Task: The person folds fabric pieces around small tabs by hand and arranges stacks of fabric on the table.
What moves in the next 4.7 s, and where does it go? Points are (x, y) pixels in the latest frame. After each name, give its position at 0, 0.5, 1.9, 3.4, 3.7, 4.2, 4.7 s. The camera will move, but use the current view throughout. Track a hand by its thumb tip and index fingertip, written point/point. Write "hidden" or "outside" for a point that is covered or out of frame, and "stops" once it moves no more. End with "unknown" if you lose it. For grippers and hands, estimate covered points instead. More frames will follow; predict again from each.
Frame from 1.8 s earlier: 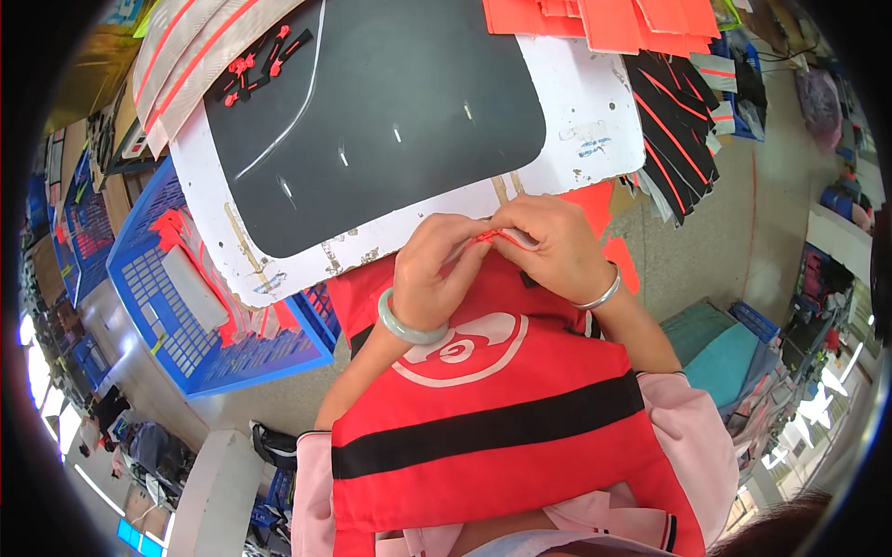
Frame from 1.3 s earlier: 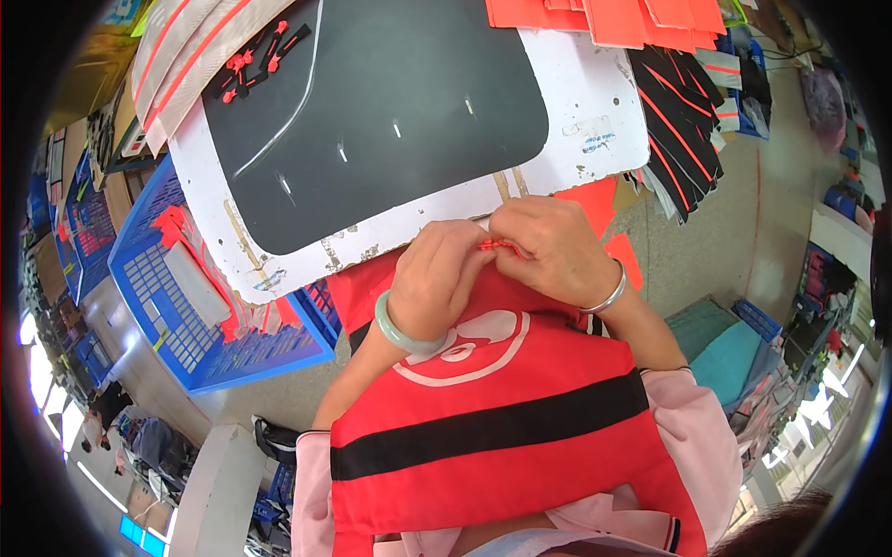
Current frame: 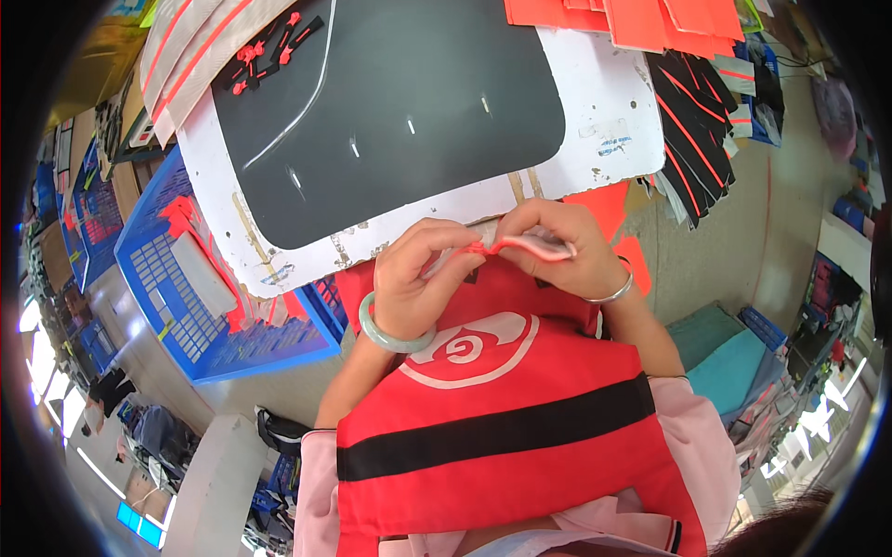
orange zipper slider with black pull tab: (475, 249) (491, 248) (479, 244) (504, 249) (496, 248) (509, 250) (503, 254)
left hand: (472, 258)/(472, 239) (485, 260)/(483, 241) (475, 254)/(475, 236) (504, 257)/(504, 238) (497, 261)/(493, 236) (504, 259)/(504, 239) (500, 263)/(501, 247)
right hand: (507, 251)/(506, 233) (509, 249)/(522, 241) (513, 249)/(510, 233) (510, 248)/(507, 235) (503, 248)/(495, 236) (516, 244)/(508, 238) (510, 248)/(507, 246)

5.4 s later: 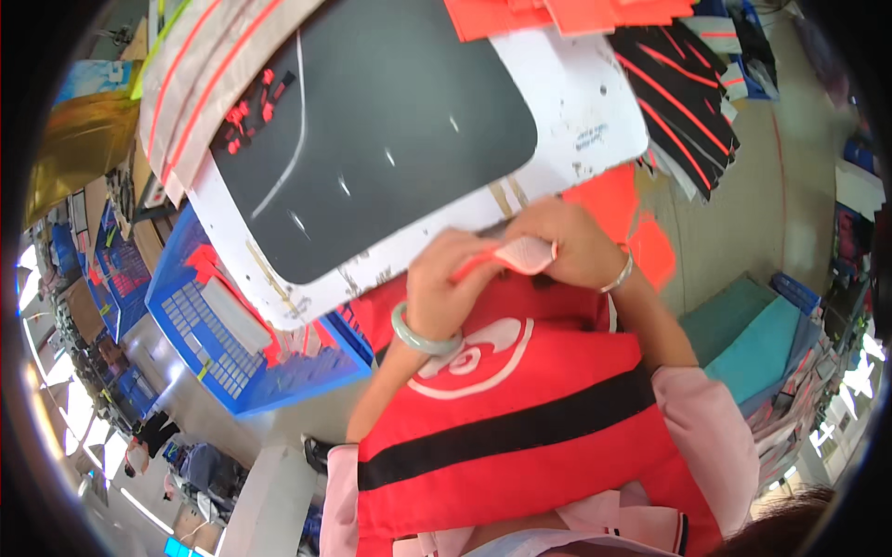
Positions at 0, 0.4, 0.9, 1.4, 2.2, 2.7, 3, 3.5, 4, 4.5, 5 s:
orange zippered fabric panel with pale lining: (510, 255) (471, 256) outside outside stops
orange zippered fabric panel with pale lining: (223, 72) (223, 72) (223, 72) (203, 55) (324, 188) (480, 250) (541, 263) (503, 219) (486, 172) (421, 234) (433, 247)
orange zipper slider with black pull tab: (277, 93) (277, 93) (277, 93) (277, 93) (277, 93) (277, 93) (277, 93) (277, 93) (334, 138) (376, 225) (391, 241)
left hand: (492, 263)/(496, 247) (419, 272)/(408, 264) (369, 224)/(363, 203) (370, 215)/(368, 201) (294, 183)/(273, 161) (427, 244)/(411, 223) (493, 314)/(467, 311) (350, 156)/(336, 151) (328, 161)/(328, 148) (371, 232)/(379, 214) (382, 248)/(392, 237)

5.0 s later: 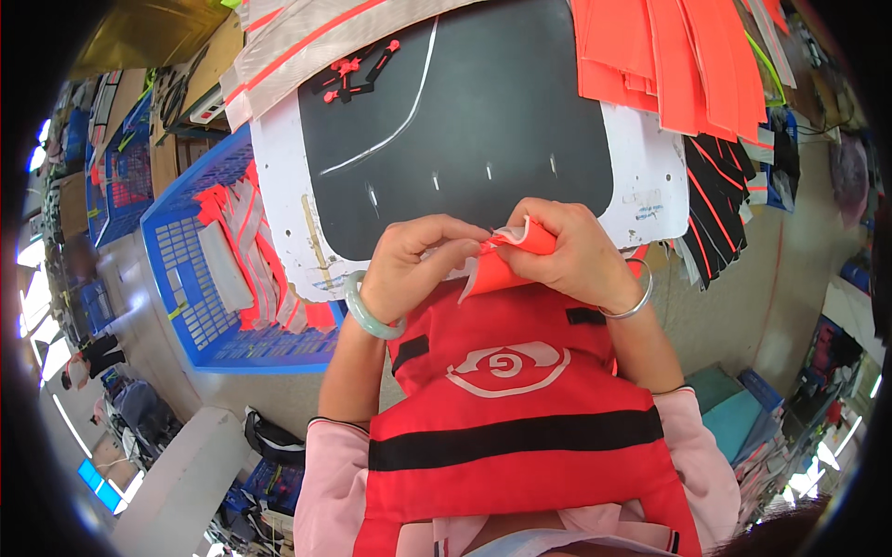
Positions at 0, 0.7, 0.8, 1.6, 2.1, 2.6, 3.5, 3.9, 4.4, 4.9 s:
orange zippered fabric panel with pale lining: (506, 262) (525, 256) (530, 255) (550, 254) (567, 266) (592, 289) (582, 293) (585, 303) (555, 293) (555, 286)
orange zipper slider with black pull tab: (488, 244) (525, 233) (527, 232) (538, 248) hidden hidden (562, 291) (571, 302) (553, 311) (554, 293)
left hand: (469, 248)/(481, 240) (504, 230)/(510, 215) (508, 228)/(515, 219) (522, 261)/(530, 233) (511, 268)/(542, 250) (550, 304)/(572, 289) (552, 298)/(558, 281) (565, 313)/(573, 292) (541, 292)/(545, 290) (546, 273)/(549, 268)
right hand: (508, 253)/(524, 241) (533, 255)/(544, 241) (538, 257)/(548, 242) (549, 257)/(549, 242) (553, 276)/(569, 274) (564, 285)/(563, 277) (561, 298)/(560, 280) (569, 303)/(565, 287) (562, 296)/(560, 297) (564, 276)/(562, 275)

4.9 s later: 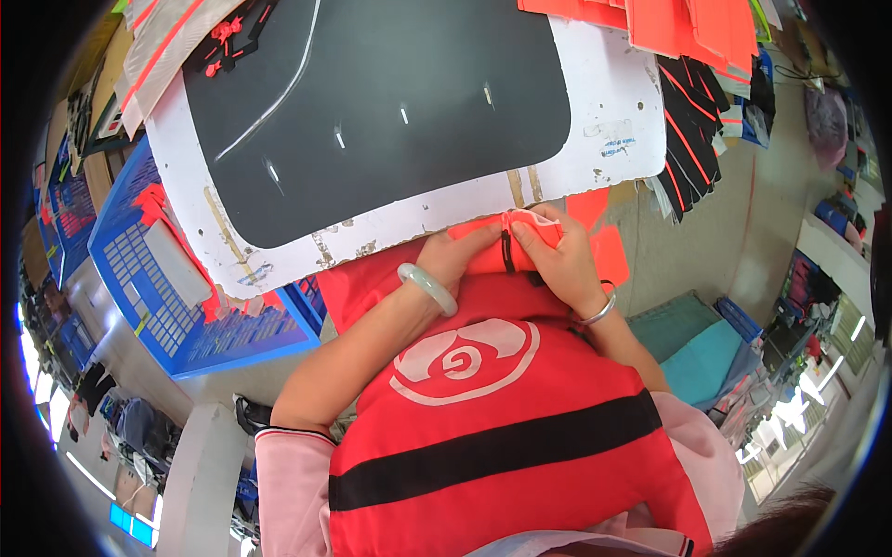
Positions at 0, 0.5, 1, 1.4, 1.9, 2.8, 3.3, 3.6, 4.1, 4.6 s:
orange zippered fabric panel with pale lining: (507, 241) (516, 253) (507, 245) (508, 259) (502, 258) outside outside stops
orange zippered fabric panel with pale lining: (170, 39) (170, 39) (170, 39) (170, 39) (170, 39) (170, 39) hidden outside outside hidden
orange zipper slider with black pull tab: (507, 249) (512, 257) (506, 259) hidden hidden outside hidden hidden hidden hidden
left hand: (496, 225)/(500, 218) (499, 231)/(501, 217) (497, 239)/(504, 226) (489, 277)/(488, 255) (499, 267)/(499, 251) (316, 159)/(317, 122) (365, 168)/(368, 156) (366, 173)/(373, 163) (378, 169)/(381, 153) (281, 127)/(269, 110)
right hand: (517, 227)/(516, 225) (517, 230)/(520, 234) (519, 248)/(518, 240) (506, 271)/(502, 253) (509, 266)/(508, 249) unknown

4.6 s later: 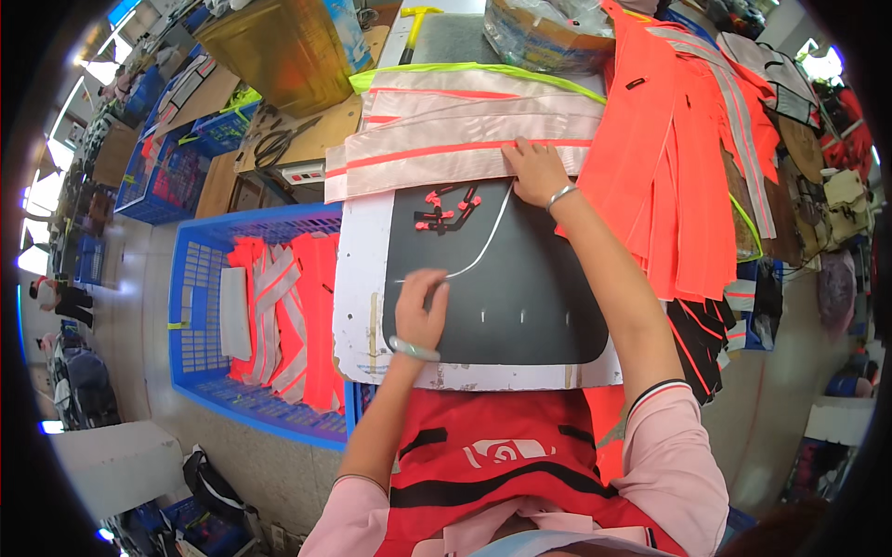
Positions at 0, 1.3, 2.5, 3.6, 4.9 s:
orange zippered fabric panel with pale lining: (467, 150) (589, 329) (565, 392) (531, 387) (517, 388)
orange zipper slider with black pull tab: (467, 199) (467, 199) (467, 199) (544, 349) (563, 340)
left hand: (445, 288)/(442, 273) (580, 327)/(580, 302) (469, 258)/(462, 248) (497, 360)/(509, 341) (521, 369)/(524, 340)
right hand: (513, 167)/(505, 151) (627, 353)/(638, 305) (573, 374)/(576, 368) (550, 387)/(553, 378) (539, 383)/(544, 372)

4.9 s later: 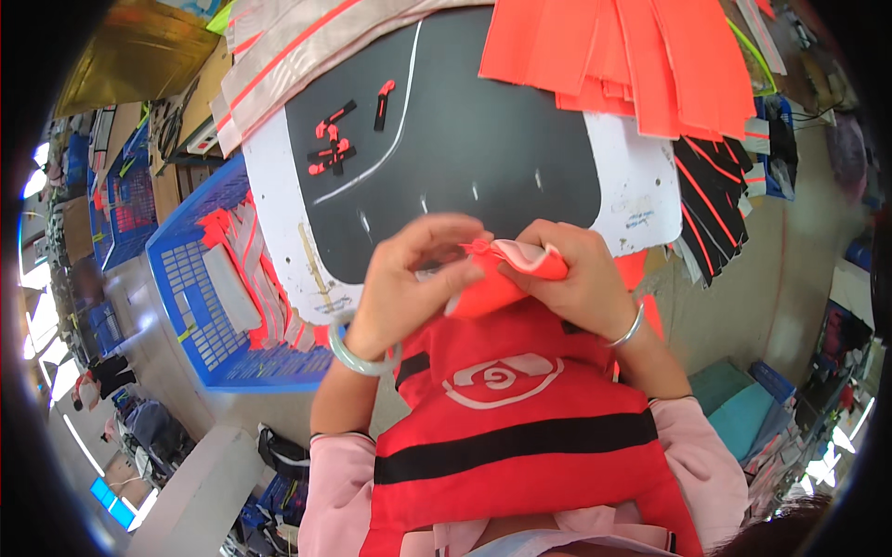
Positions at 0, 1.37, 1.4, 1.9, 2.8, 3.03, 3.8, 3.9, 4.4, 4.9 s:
orange zippered fabric panel with pale lining: (502, 277) (571, 302) (570, 302) (570, 301) (584, 303) (579, 298) (562, 292) (547, 297) (544, 265) (565, 31)
orange zipper slider with black pull tab: (477, 246) (550, 304) (550, 304) (550, 295) (567, 306) (559, 295) hidden hidden hidden (590, 45)
left hand: (476, 270)/(473, 227) (542, 318)/(542, 289) (540, 315)/(540, 289) (539, 299)/(545, 281) (561, 313)/(567, 293) (554, 302)/(556, 284) (542, 292)/(543, 278) (535, 297)/(532, 286) (528, 270)/(528, 258) (370, 166)/(376, 131)
right hand: (511, 280)/(515, 263) (546, 301)/(542, 287) (546, 300)/(542, 286) (554, 293)/(545, 280) (559, 302)/(559, 292) (555, 294)/(553, 285) (552, 300)/(552, 280) (537, 310)/(539, 288) (522, 282)/(523, 260) (632, 59)/(628, 37)

